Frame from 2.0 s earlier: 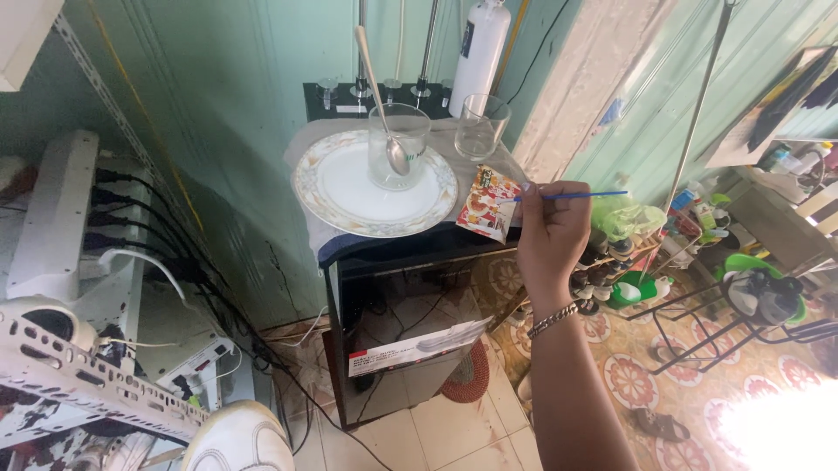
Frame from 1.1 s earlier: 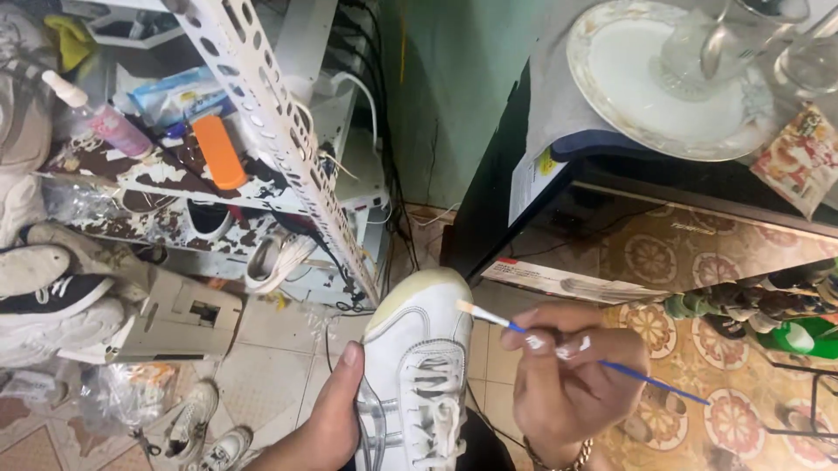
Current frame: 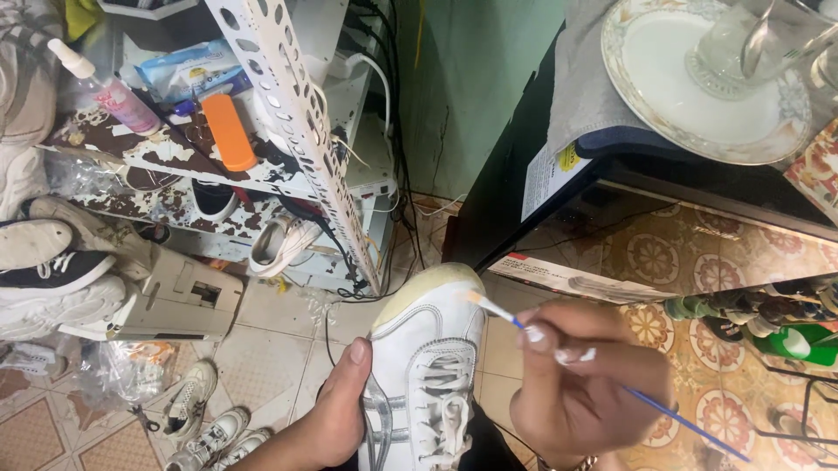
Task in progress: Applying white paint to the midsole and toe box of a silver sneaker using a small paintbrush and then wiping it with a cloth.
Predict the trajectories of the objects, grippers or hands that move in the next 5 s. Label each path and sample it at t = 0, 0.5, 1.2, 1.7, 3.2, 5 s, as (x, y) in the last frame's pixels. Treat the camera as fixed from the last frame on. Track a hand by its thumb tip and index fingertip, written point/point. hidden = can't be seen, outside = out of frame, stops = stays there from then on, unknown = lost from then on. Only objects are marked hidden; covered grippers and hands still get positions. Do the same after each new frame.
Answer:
small blue paintbrush: (605, 374) (604, 361) (609, 367) (605, 350) (560, 360) (830, 319)
left hand: (361, 338)/(426, 340) (359, 338)/(424, 336) (358, 338)/(427, 335) (362, 333)/(428, 337) (380, 343)/(434, 321) unknown
right hand: (534, 323)/(584, 341) (536, 317)/(573, 328) (530, 320)/(581, 330) (541, 306)/(586, 317) (498, 301)/(526, 312) (822, 297)/outside

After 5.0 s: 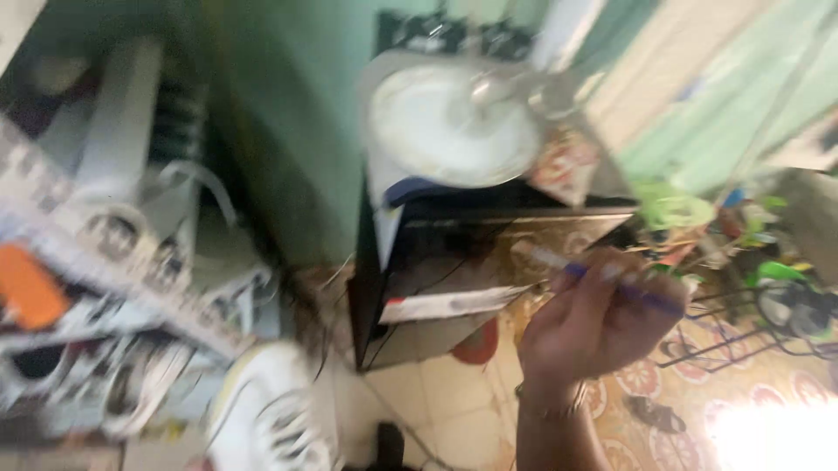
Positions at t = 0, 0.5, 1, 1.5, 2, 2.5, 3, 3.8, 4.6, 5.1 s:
white sneaker with silver stripes: hidden hidden (319, 366) (349, 434) (335, 446) (329, 444) stops
small blue paintbrush: (605, 280) (663, 176) (677, 203) (455, 374) (422, 357) (386, 442) (391, 424) (424, 402) (406, 408) (384, 439)
right hand: (596, 265)/(631, 273) (627, 160)/(643, 169) (651, 179)/(667, 190) (411, 363)/(438, 366) (380, 344)/(402, 347) (352, 430)/(359, 418) (347, 416)/(366, 408) (386, 408)/(383, 390) (363, 396)/(372, 391) (353, 425)/(359, 407)

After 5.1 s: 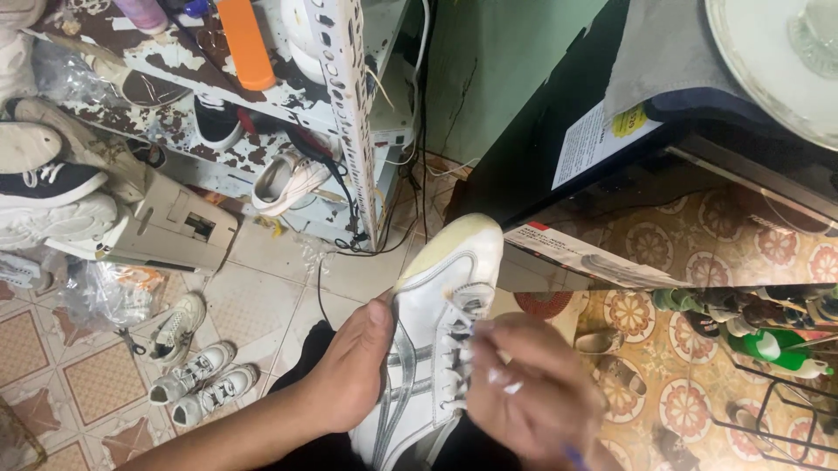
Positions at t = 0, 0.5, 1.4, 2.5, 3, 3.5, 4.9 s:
white sneaker with silver stripes: (429, 351) (429, 347) (414, 339) (414, 346) (415, 357) (420, 358) (402, 316)
small blue paintbrush: (517, 386) (515, 389) (579, 314) (517, 271) (491, 290) (525, 278) (448, 328)
left hand: (379, 300)/(444, 292) (381, 300)/(446, 302) (364, 260)/(436, 271) (374, 276)/(438, 280) (380, 283)/(442, 295) (385, 283)/(453, 300) (368, 308)/(411, 315)
right hand: (481, 353)/(503, 341) (470, 336)/(507, 349) (552, 280)/(544, 259) (424, 328)/(432, 269) (419, 350)/(412, 291) (440, 335)/(441, 283) (365, 339)/(425, 253)

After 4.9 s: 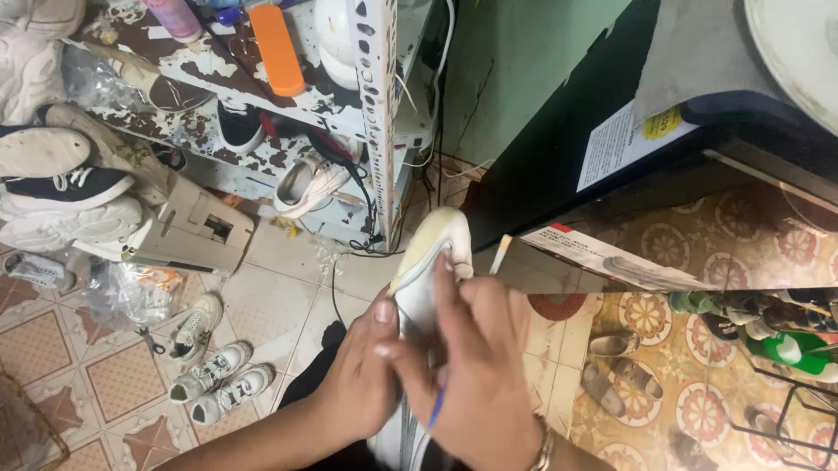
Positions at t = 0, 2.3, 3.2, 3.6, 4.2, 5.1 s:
white sneaker with silver stripes: (416, 321) (442, 288) (510, 347) (489, 353) (476, 352) (477, 353)
small blue paintbrush: (465, 334) outside (681, 361) (648, 343) (620, 343) (619, 329)
left hand: (384, 312)/(424, 319) (435, 267)/(449, 267) (496, 330)/(517, 252) (479, 335)/(492, 254) (469, 341)/(481, 257) (469, 343)/(478, 258)
right hand: (383, 343)/(442, 259) outside (555, 442)/(589, 320) (525, 440)/(555, 314) (504, 437)/(542, 302) (501, 433)/(538, 297)

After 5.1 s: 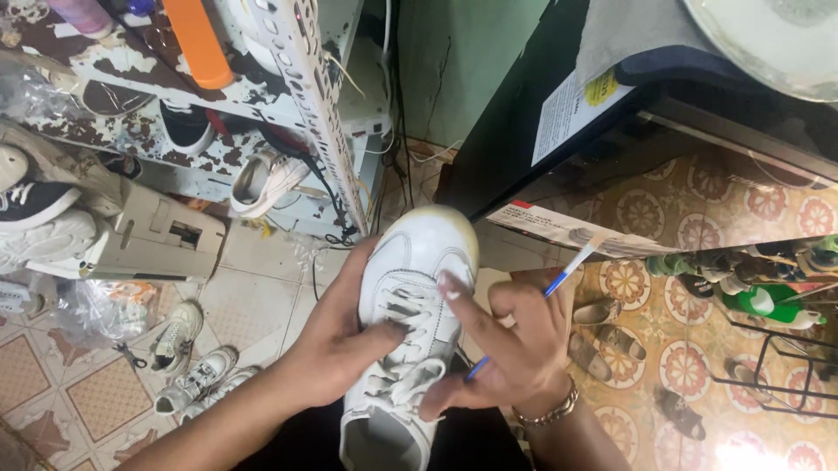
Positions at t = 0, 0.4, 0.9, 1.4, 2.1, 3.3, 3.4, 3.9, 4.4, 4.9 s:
white sneaker with silver stripes: (406, 343) (402, 342) (400, 336) (395, 338) (394, 340) (393, 342) (393, 339) (387, 335) (382, 339) (375, 351)
small blue paintbrush: (536, 306) (533, 312) (541, 298) (535, 297) (533, 285) (517, 325) (530, 303) (510, 318) (514, 282) (527, 246)
left hand: (396, 335)/(404, 245) (394, 333)/(400, 247) (382, 328)/(396, 240) (373, 328)/(391, 237) (364, 330)/(397, 237) (374, 322)/(389, 243) (373, 323)/(388, 244) (375, 322)/(376, 242) (387, 334)/(379, 261) (387, 348)/(371, 268)
right hand: (422, 424)/(455, 281) (423, 415)/(454, 284) (439, 425)/(448, 300) (438, 415)/(441, 306) (440, 406)/(437, 300) (423, 440)/(429, 326) (418, 410)/(434, 309) (414, 410)/(441, 309) (417, 374)/(439, 266) (433, 359)/(437, 245)

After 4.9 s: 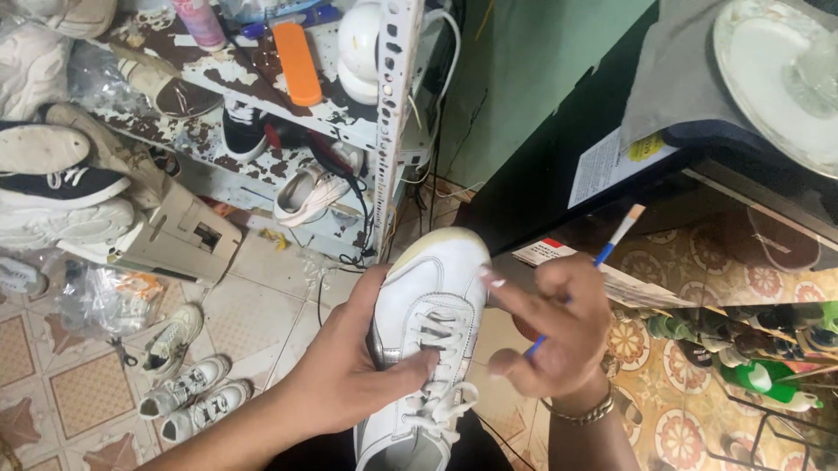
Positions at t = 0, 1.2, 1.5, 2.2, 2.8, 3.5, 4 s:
white sneaker with silver stripes: (422, 360) (414, 361) (414, 352) (311, 323) (256, 384) (254, 392) (258, 393)
small blue paintbrush: (584, 280) (511, 316) (624, 353) (503, 333) (346, 293) (338, 309) (334, 334)
left hand: (435, 359)/(426, 281) (433, 359)/(410, 276) (391, 323)/(413, 277) (272, 265)/(323, 272) (233, 303)/(288, 322) (235, 311)/(293, 330) (237, 313)/(292, 319)
right hand: (483, 374)/(494, 268) (404, 421)/(423, 325) (601, 391)/(643, 301) (509, 327)/(505, 315) (321, 300)/(329, 290) (311, 313)/(316, 304) (299, 323)/(305, 321)

